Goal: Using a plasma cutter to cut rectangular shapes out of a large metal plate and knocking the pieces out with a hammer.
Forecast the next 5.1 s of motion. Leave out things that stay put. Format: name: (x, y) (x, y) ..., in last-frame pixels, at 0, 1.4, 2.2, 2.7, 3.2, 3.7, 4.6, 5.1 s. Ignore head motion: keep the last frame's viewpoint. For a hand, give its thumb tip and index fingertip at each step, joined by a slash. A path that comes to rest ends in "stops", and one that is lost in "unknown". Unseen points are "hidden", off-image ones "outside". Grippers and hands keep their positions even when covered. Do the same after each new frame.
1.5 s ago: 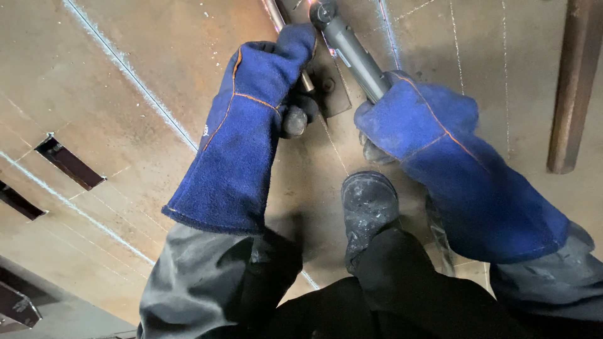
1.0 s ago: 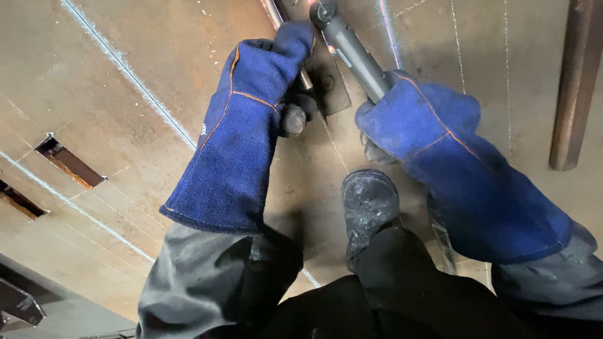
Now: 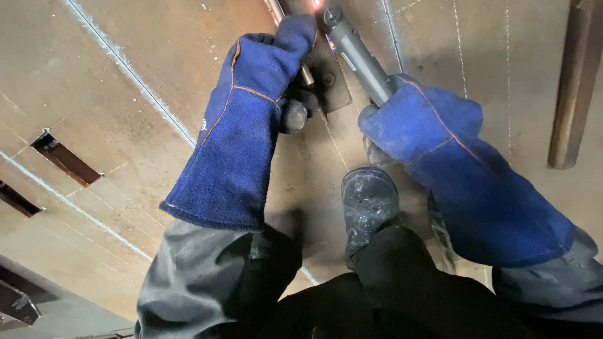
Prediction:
grey plasma torch with red ring: (357, 56) (365, 54) (365, 67) (367, 70) (369, 69) (366, 76) (367, 76) (371, 75)
steel straightedge guide with handle: (300, 24) (305, 19) (317, 50) (318, 52) (318, 54) (317, 57) (316, 60) (309, 63)
left hand: (312, 32)/(310, 28) (324, 18)/(317, 15) (299, 61)/(292, 61) (288, 75)/(282, 76) (269, 81)/(263, 85) (257, 91)/(253, 98) (272, 51)/(270, 71) (293, 27)/(291, 62)
right hand: (368, 113)/(390, 102) (382, 126)/(394, 118) (374, 124)/(395, 105) (378, 125)/(398, 107) (418, 137)/(429, 125) (383, 137)/(400, 120) (371, 135)/(390, 118) (375, 138)/(387, 123)

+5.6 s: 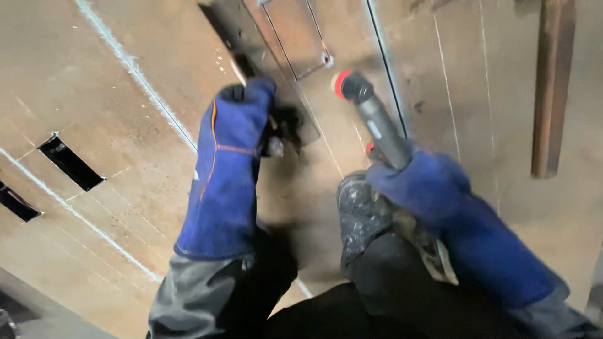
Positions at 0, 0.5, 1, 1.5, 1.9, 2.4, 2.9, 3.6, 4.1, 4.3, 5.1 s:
grey plasma torch with red ring: (376, 121) (382, 173) (408, 172) (404, 206) (408, 205) (401, 190) (405, 183) (406, 176) (408, 188) (406, 199) (401, 201)
steel straightedge guide with handle: (259, 68) (246, 90) stops
wooden-handled hammer: (553, 66) (553, 66) (553, 66) (568, 66) (597, 43) (452, 72) (339, 94) (337, 86) (342, 93) (379, 18) (385, 6)
small rectangular steel cutout: (295, 36) (295, 36) (295, 36) (295, 36) (295, 36) (295, 36) (295, 36) (295, 36) (269, 41) (203, 103) (203, 103)
left hand: (268, 75)/(269, 100) (314, 123)/(335, 116) (384, 187)/(386, 170) (410, 231)/(421, 234) (414, 239)/(433, 237) (405, 224)/(421, 222) (408, 226)/(425, 224) (381, 220)/(394, 217) (363, 213)/(376, 209) (359, 212)/(371, 209) (369, 206)/(378, 205)
right hand: (372, 171)/(372, 158) (384, 220)/(389, 195) (394, 230)/(404, 197) (448, 223)/(469, 183) (483, 130)/(537, 108) (411, 143)/(439, 142) (354, 160)/(372, 157) (360, 160)/(378, 158) (374, 145)/(389, 151) (374, 120)/(382, 118) (341, 122)/(354, 126)

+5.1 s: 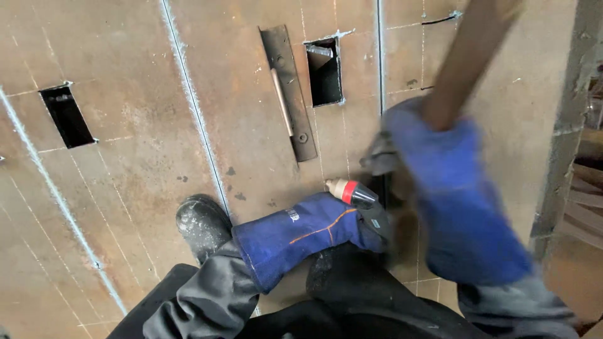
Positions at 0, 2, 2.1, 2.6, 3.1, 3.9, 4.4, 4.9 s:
grey plasma torch with red ring: (373, 217) outside (578, 278) (432, 198) (464, 179) (445, 168) (446, 162) (430, 143)
steel straightedge guide with handle: (289, 94) (289, 94) (289, 94) (289, 94) (289, 94) (253, 85) (327, 84) (353, 75)
wooden-handled hammer: (473, 47) (458, 177) stops
left hand: (346, 217)/(351, 218) (550, 284)/(537, 292) (544, 269)/(531, 279) (408, 207)/(401, 224) (231, 123)/(200, 125) (252, 97)/(236, 120) (330, 102)/(317, 127) (361, 94)/(339, 122)
right hand: (389, 123)/(389, 131) (552, 320)/outside (503, 311)/(544, 237) (435, 252)/(416, 235) (436, 221)/(430, 205) (425, 206)/(418, 193) (424, 199)/(423, 191) (412, 183)/(409, 170)

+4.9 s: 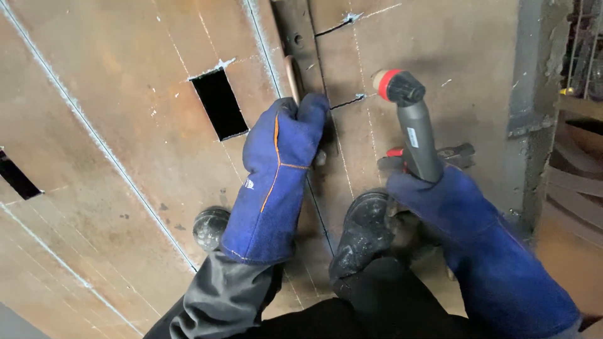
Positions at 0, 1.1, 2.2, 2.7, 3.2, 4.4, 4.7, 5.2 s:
grey plasma torch with red ring: (416, 132) (408, 113) (397, 114) (396, 113) (395, 113) (378, 95) (367, 82) (364, 67)
steel straightedge guide with handle: (306, 75) (329, 72) (331, 74) (336, 73) (338, 69) (318, 93) (300, 110) (289, 112)
left hand: (322, 94)/(308, 125) (324, 98)/(315, 128) (329, 103)/(306, 126) (328, 104)/(311, 131) (327, 105)/(303, 128) (335, 113)/(316, 138) (333, 114)/(316, 133) (331, 111)/(315, 125)
right hand: (398, 180)/(398, 163) (387, 166)/(383, 150) (378, 166)/(375, 148) (382, 163)/(377, 151) (377, 158)/(377, 150) (363, 144)/(362, 140) (355, 131)/(361, 128) (362, 117)/(360, 123)

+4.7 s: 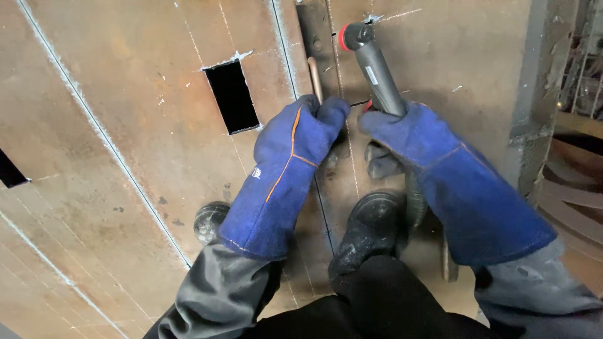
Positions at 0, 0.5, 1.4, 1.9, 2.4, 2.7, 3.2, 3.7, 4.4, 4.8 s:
grey plasma torch with red ring: (375, 73) (373, 58) (362, 73) (367, 72) (390, 66) (380, 67) (367, 71) (363, 72) stops
left hand: (342, 101)/(322, 122) (341, 98)/(322, 114) (350, 104)/(328, 122) (346, 101)/(326, 120) (347, 104)/(326, 120) (349, 104)/(323, 117) (347, 104)/(326, 120) (347, 103)/(326, 118) (347, 104)/(328, 123) (349, 100)/(334, 128)
right hand: (362, 120)/(367, 119) (369, 106)/(366, 114) (354, 120)/(373, 115) (353, 118)/(365, 118) (372, 113)/(374, 117) (361, 117)/(369, 119) (352, 116)/(359, 118) stops

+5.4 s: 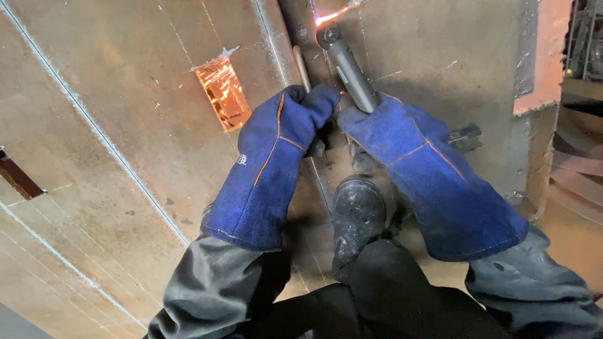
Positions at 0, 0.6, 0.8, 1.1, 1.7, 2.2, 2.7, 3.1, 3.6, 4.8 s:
grey plasma torch with red ring: (347, 71) (348, 73) (346, 76) (346, 79) (349, 74) (347, 73) (344, 75) (345, 79) (349, 81) (351, 87)
steel straightedge guide with handle: (313, 64) (312, 63) (310, 65) (310, 65) (305, 59) (302, 66) stops
left hand: (332, 92)/(322, 116) (331, 89)/(320, 114) (332, 88)/(319, 114) (332, 90)/(317, 114) (331, 93)/(325, 95) (322, 98)/(324, 98) stops
right hand: (341, 112)/(347, 112) (344, 118)/(352, 119) (343, 120)/(353, 121) (343, 123)/(355, 124) (346, 120)/(350, 120) (343, 116)/(358, 111) (340, 120)/(349, 122) (343, 123)/(353, 126) (343, 122)/(348, 126) (347, 137)/(364, 145)

